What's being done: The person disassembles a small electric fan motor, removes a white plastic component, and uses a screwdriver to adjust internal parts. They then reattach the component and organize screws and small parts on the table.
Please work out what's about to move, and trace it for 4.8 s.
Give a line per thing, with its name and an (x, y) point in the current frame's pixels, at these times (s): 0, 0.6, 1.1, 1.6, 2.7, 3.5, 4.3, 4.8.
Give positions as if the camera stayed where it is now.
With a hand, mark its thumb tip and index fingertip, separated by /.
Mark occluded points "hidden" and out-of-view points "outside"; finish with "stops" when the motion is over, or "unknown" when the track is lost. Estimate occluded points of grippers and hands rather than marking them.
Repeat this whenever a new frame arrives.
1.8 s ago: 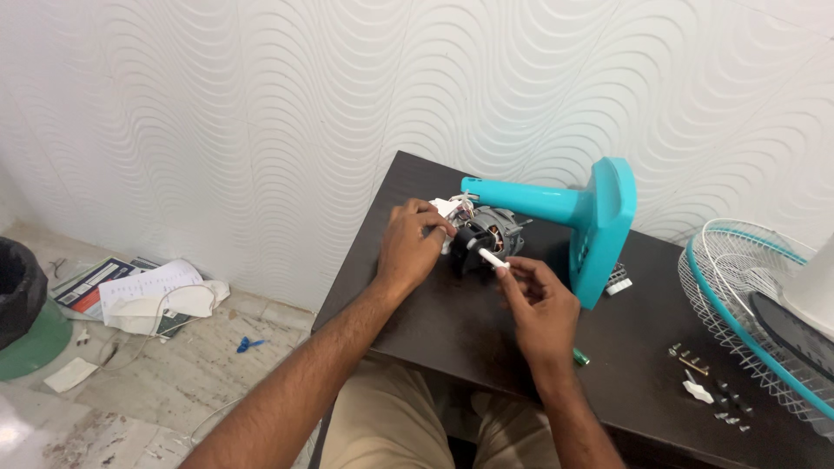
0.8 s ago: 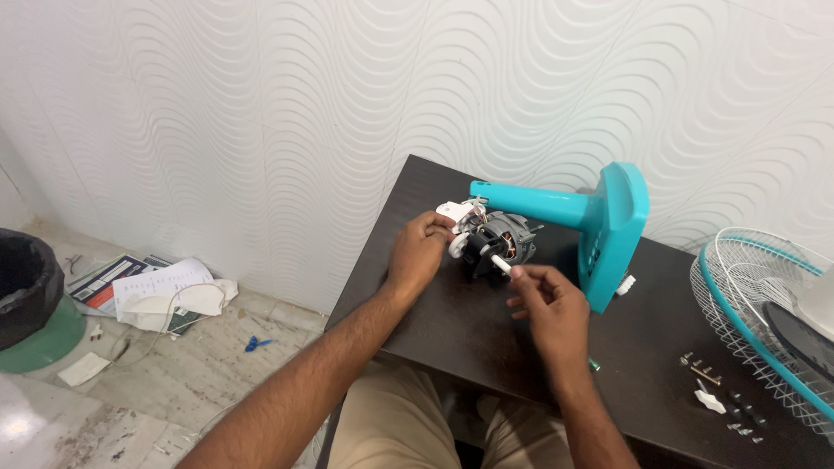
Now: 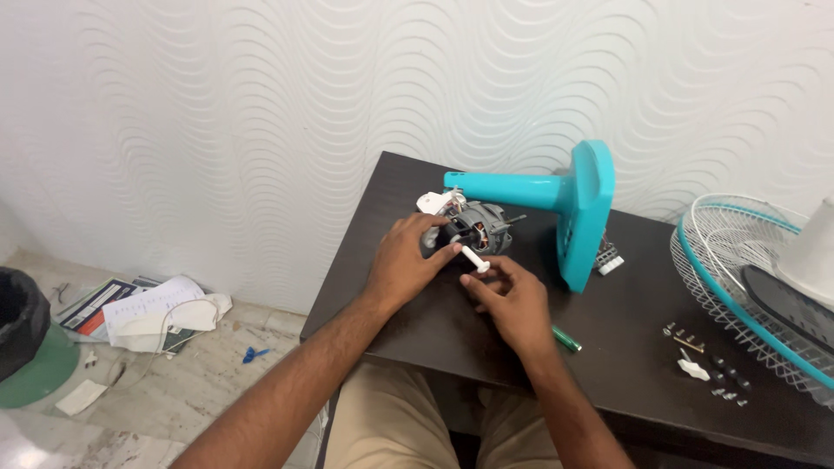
black gearbox with white knob: (456, 244) (455, 241) (454, 242) (452, 240) (448, 240) (434, 230) (422, 231) (420, 229)
left hand: (458, 246)/(445, 221) (452, 248)/(444, 224) (454, 249)/(448, 222) (448, 253)/(445, 215) (440, 262)/(453, 220) (429, 247)/(438, 208) (425, 253)/(427, 207) (424, 253)/(424, 206)
right hand: (466, 280)/(475, 262) (476, 273)/(474, 253) (471, 266)/(473, 252) (473, 277)/(475, 265) (454, 287)/(456, 260) (509, 328)/(508, 316) (742, 422)/(758, 403) (732, 416)/(740, 396)

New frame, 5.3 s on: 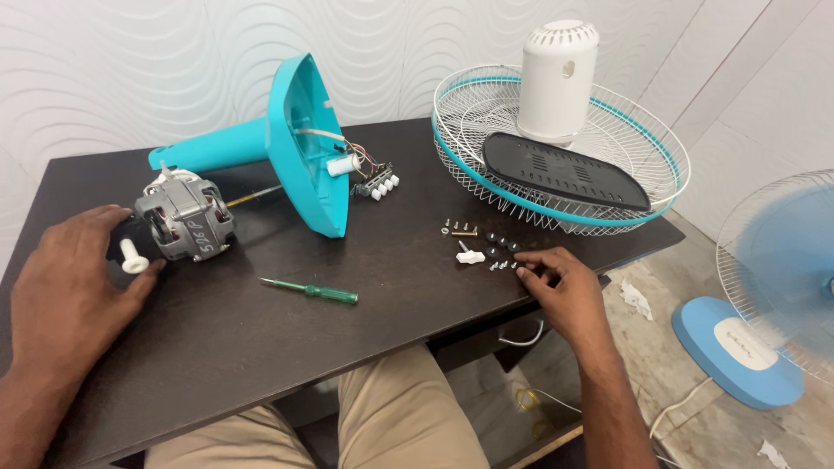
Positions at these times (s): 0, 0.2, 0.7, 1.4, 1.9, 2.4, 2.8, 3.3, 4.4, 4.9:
small silver screw: (513, 266) (513, 266) (514, 267) (577, 252) (548, 255) (527, 261) (528, 259) (533, 265) stops
small silver screw: (504, 264) (504, 264) (504, 264) (504, 264) (504, 264) (504, 264) (504, 264) (504, 264) (504, 264) (521, 261)
right hand: (521, 275)/(518, 258) (520, 272)/(518, 259) (520, 265)/(524, 263) (582, 250)/(571, 261) (553, 256)/(557, 251) (533, 262)/(533, 254) (533, 264)/(532, 253) (560, 254)/(555, 246) (518, 262)/(519, 257) (530, 262)/(526, 251)

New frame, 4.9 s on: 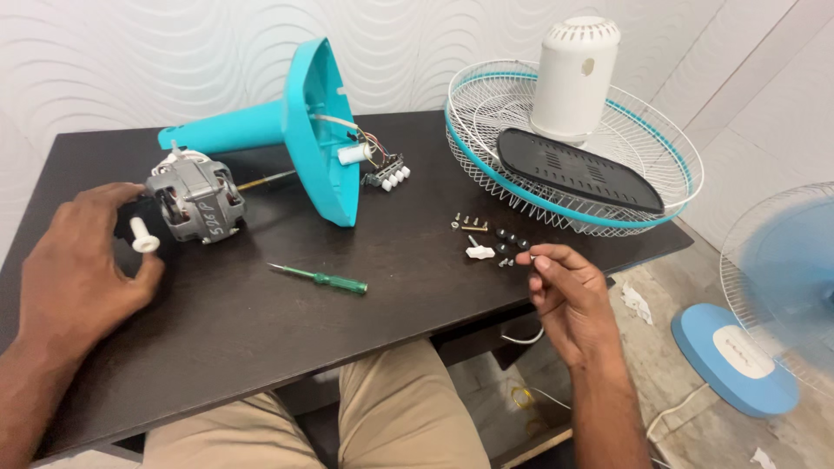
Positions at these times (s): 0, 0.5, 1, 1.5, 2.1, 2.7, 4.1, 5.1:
black gearbox with white knob: (139, 221) (157, 215) (148, 207) (156, 212) (172, 213) (176, 218) (166, 223) (171, 224)
small silver screw: (533, 259) (487, 242) (305, 231) hidden hidden hidden hidden hidden
left hand: (151, 256)/(132, 190) (144, 247)/(140, 183) (117, 206)/(108, 181) (148, 211)/(133, 189) (157, 211)/(149, 192) (162, 212)/(151, 196) (109, 203)/(117, 197) outside
right hand: (541, 261)/(536, 249) (509, 244)/(488, 238) (313, 241)/(308, 223) (178, 211)/(168, 198) (193, 212)/(183, 203) (187, 213)/(189, 202) (178, 218)/(167, 199) (184, 219)/(183, 207)

